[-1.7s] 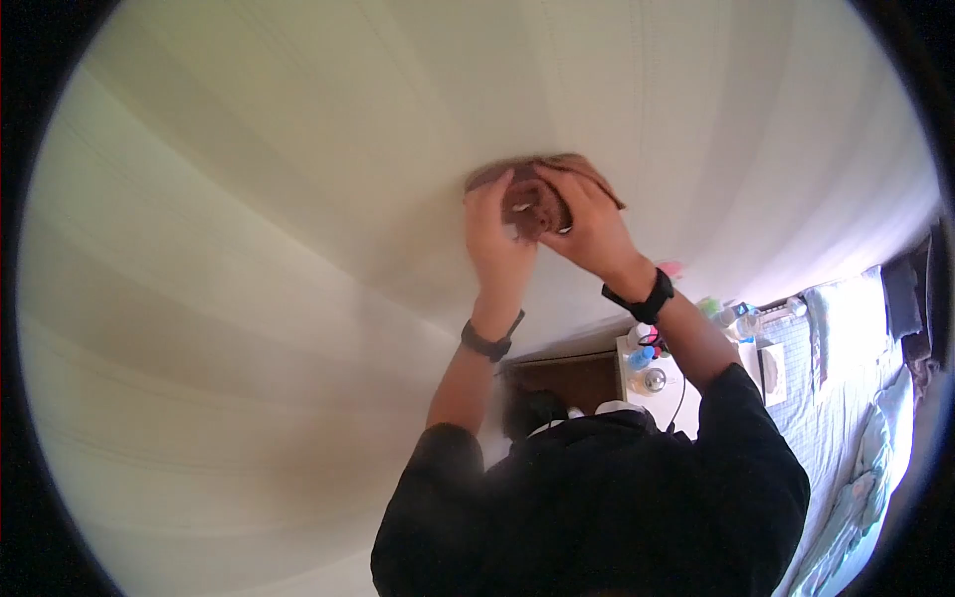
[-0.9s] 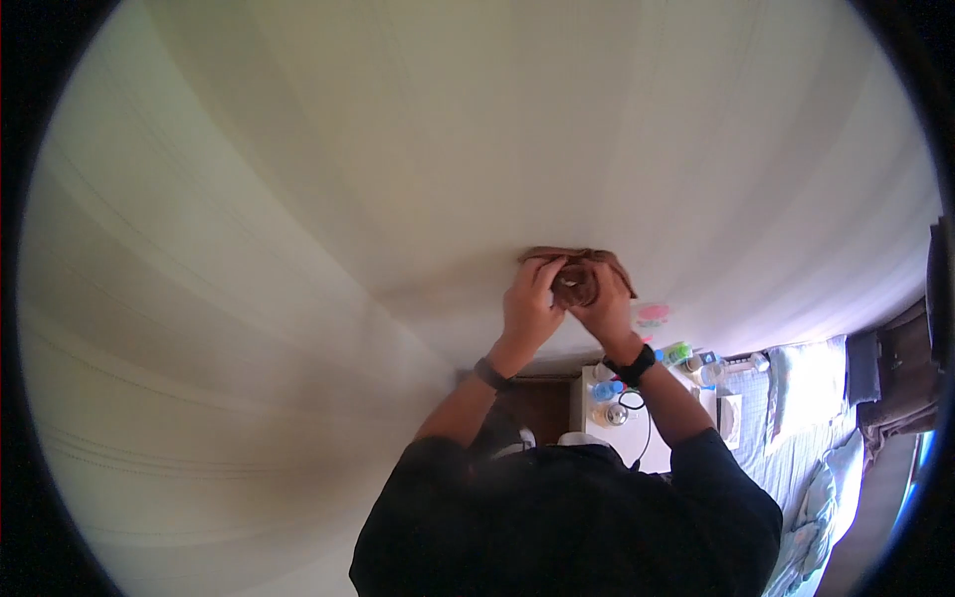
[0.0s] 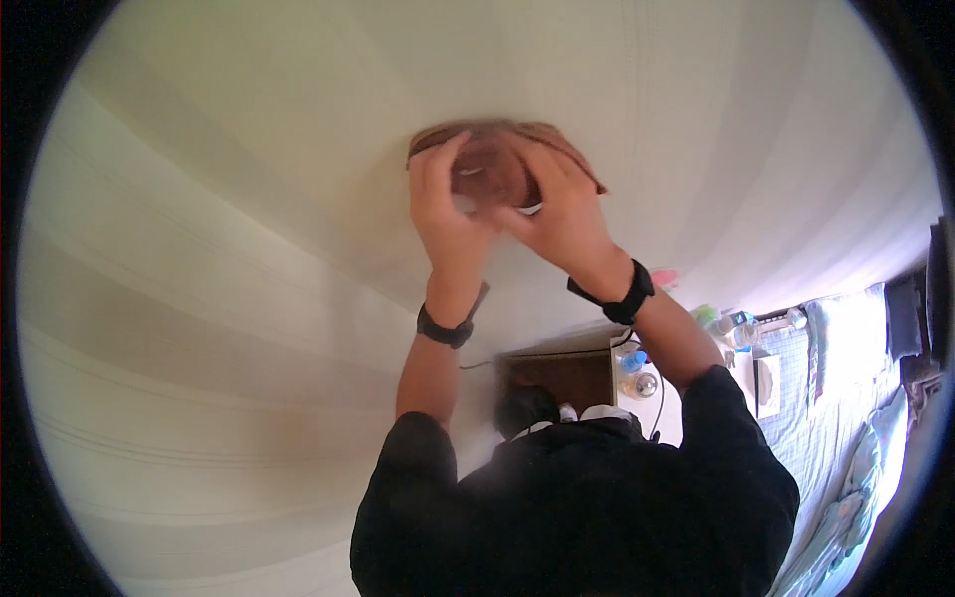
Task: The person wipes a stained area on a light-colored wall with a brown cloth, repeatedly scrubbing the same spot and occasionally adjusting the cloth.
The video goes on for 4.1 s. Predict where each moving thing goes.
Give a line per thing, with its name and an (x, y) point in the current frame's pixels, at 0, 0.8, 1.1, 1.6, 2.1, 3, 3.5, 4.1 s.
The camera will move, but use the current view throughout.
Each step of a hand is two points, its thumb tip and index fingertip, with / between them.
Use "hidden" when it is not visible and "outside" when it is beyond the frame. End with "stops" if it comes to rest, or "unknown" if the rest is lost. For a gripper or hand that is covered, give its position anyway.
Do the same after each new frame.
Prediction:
brown cloth: (497, 164) (602, 268) (598, 273) (570, 130) (563, 186) (558, 281) (508, 219) (488, 202)
left hand: (497, 172)/(468, 132) (594, 277)/(594, 250) (578, 279)/(583, 257) (542, 154)/(535, 103) (534, 202)/(536, 164) (544, 290)/(548, 267) (488, 231)/(487, 200) (463, 213)/(452, 184)
right hand: (491, 207)/(502, 129) (589, 278)/(601, 250) (584, 286)/(589, 257) (554, 145)/(567, 93) (553, 200)/(566, 156) (540, 292)/(550, 267) (493, 239)/(508, 197) (475, 226)/(487, 176)

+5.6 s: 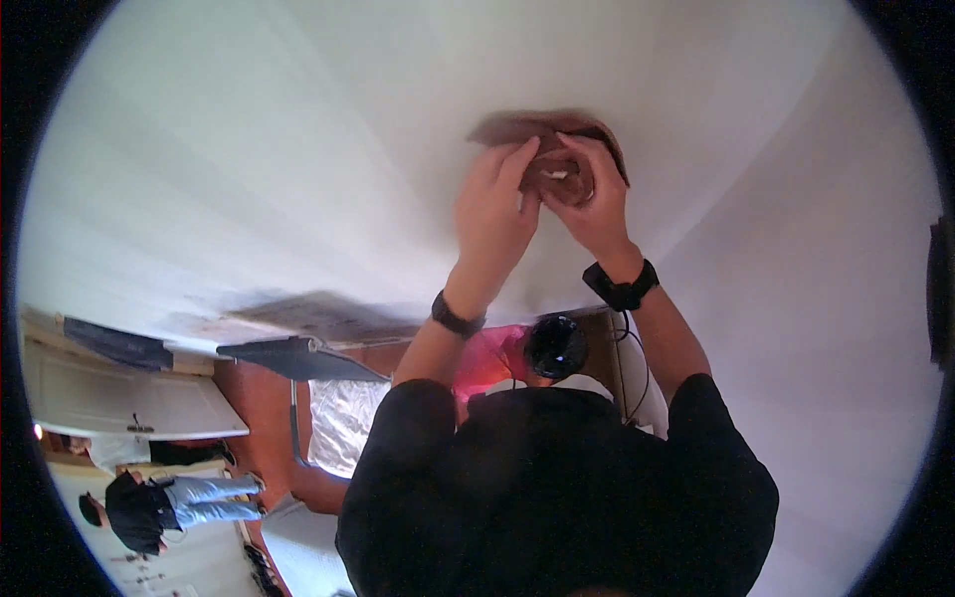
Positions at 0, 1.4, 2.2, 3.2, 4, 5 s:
brown cloth: (558, 161) (605, 180) (461, 149) (589, 216) (611, 102) (552, 210)
left hand: (529, 182)/(535, 141) (575, 187)/(583, 156) (436, 163)/(431, 120) (561, 220)/(573, 192) (563, 119)/(584, 76) (522, 219)/(533, 193)
right hand: (547, 190)/(560, 142) (577, 191)/(607, 159) (446, 182)/(463, 115) (572, 231)/(589, 197) (582, 120)/(612, 74) (539, 226)/(551, 190)

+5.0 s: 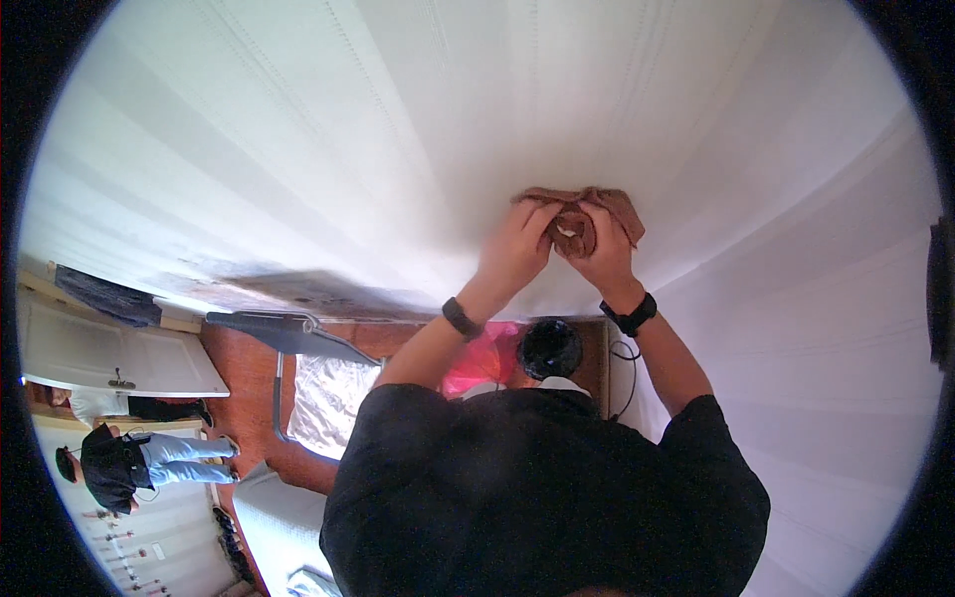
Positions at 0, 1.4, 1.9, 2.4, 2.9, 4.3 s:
brown cloth: (576, 222) (523, 224) (504, 230) (386, 172) (527, 129) (403, 147)
left hand: (544, 227)/(560, 203) (488, 227)/(499, 201) (472, 239)/(479, 214) (368, 191)/(360, 164) (475, 138)/(475, 99) (376, 165)/(371, 130)
right hand: (559, 236)/(579, 202) (514, 233)/(532, 205) (494, 242)/(510, 212) (373, 205)/(378, 151) (511, 144)/(531, 100) (390, 171)/(404, 125)

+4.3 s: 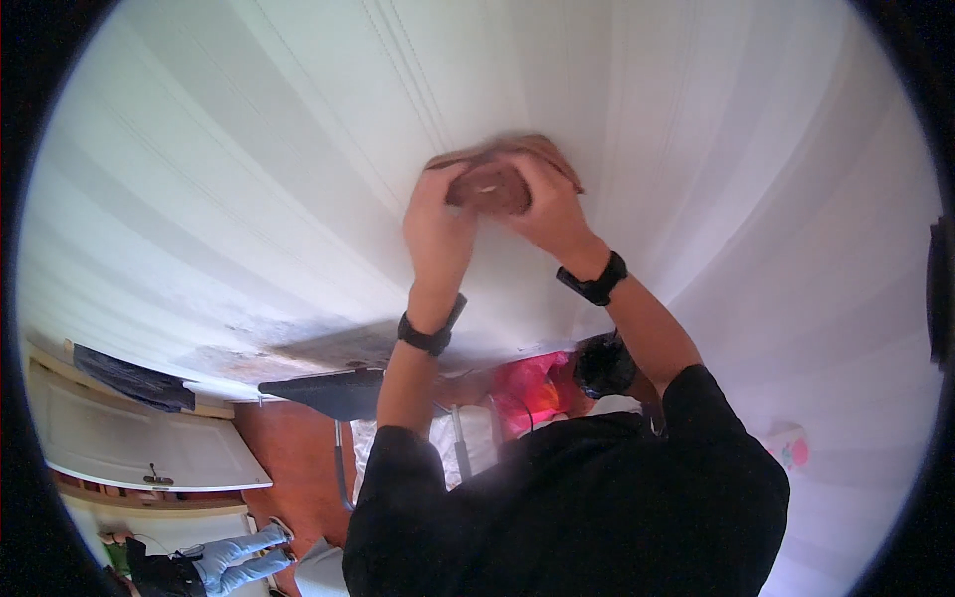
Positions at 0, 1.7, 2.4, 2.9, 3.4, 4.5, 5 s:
brown cloth: (495, 178) (489, 197) (486, 239) (490, 215) (545, 233) (561, 316) (570, 445)
left hand: (468, 197)/(464, 165) (466, 205)/(463, 183) (472, 251)/(465, 229) (473, 228)/(464, 200) (521, 241)/(520, 214) (539, 335)/(539, 312) (554, 456)/(561, 438)
right hand: (486, 200)/(497, 158) (475, 210)/(487, 174) (482, 254)/(487, 222) (485, 237)/(490, 191) (533, 249)/(544, 208) (551, 328)/(561, 307) (564, 455)/(576, 442)

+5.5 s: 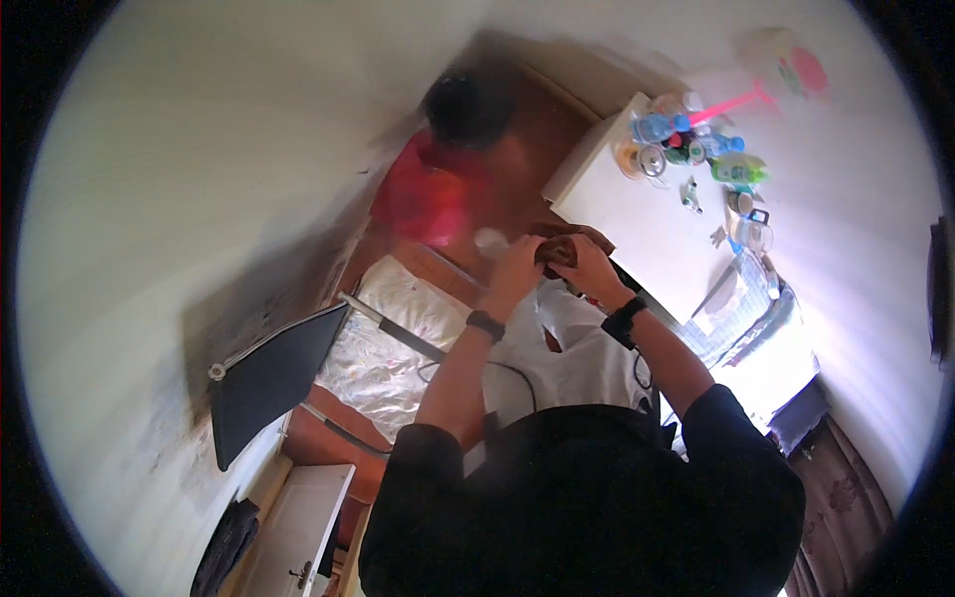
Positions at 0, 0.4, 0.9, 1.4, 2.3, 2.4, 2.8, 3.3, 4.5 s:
brown cloth: (561, 248) (589, 232) (615, 227) (602, 251) (640, 272) (630, 273) (605, 243) (654, 283) (646, 284)
left hand: (543, 263)/(544, 241) (572, 243)/(575, 223) (603, 227)/(612, 217) (589, 252)/(597, 243) (624, 266)/(632, 257) (615, 270)/(623, 260) (590, 243)/(594, 233) (641, 275)/(647, 267) (635, 279)/(638, 269)
right hand: (557, 264)/(562, 241) (582, 248)/(593, 223) (609, 242)/(623, 222) (596, 261)/(610, 248) (630, 276)/(644, 263) (619, 280)/(633, 265) (599, 250)/(612, 235) (645, 285)/(658, 277) (640, 289)/(655, 275)

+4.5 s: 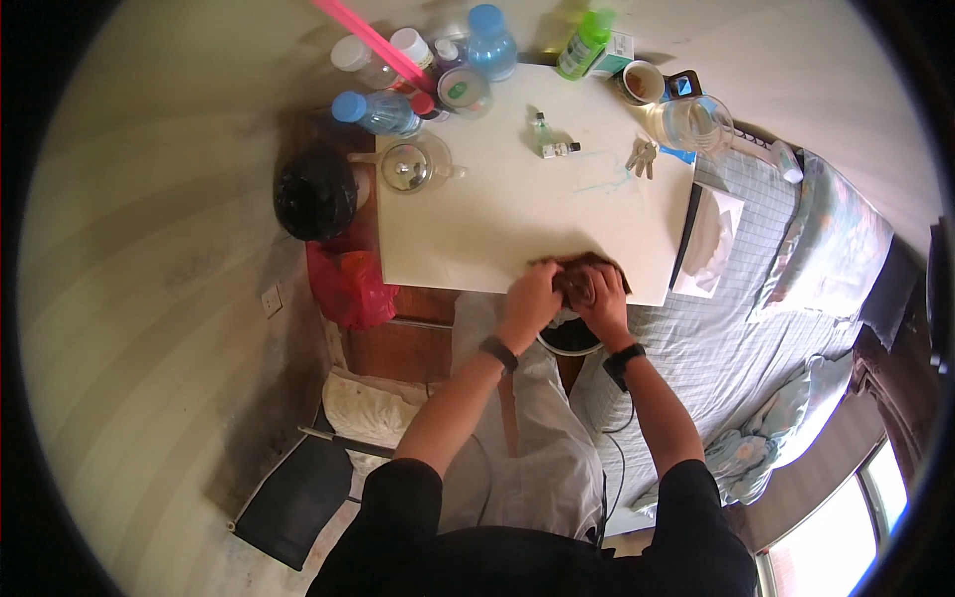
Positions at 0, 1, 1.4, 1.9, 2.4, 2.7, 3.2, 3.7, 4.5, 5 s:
brown cloth: (577, 281) (637, 284) (636, 274) (648, 199) (547, 281) (469, 254) (427, 219) (430, 232) (472, 380) (405, 447)
left hand: (558, 284)/(558, 267) (613, 281)/(617, 272) (613, 274)/(617, 263) (624, 203)/(626, 190) (528, 284)/(530, 271) (455, 266)/(450, 253) (416, 236)/(413, 224) (415, 246)/(413, 232) (464, 392)/(454, 384) (426, 447)/(408, 438)
right hand: (574, 290)/(583, 264) (626, 293)/(638, 272) (630, 281)/(637, 260) (639, 210)/(651, 193) (542, 290)/(554, 269) (472, 266)/(478, 246) (425, 234)/(432, 210) (433, 241)/(438, 221) (472, 387)/(465, 367) (406, 464)/(377, 451)

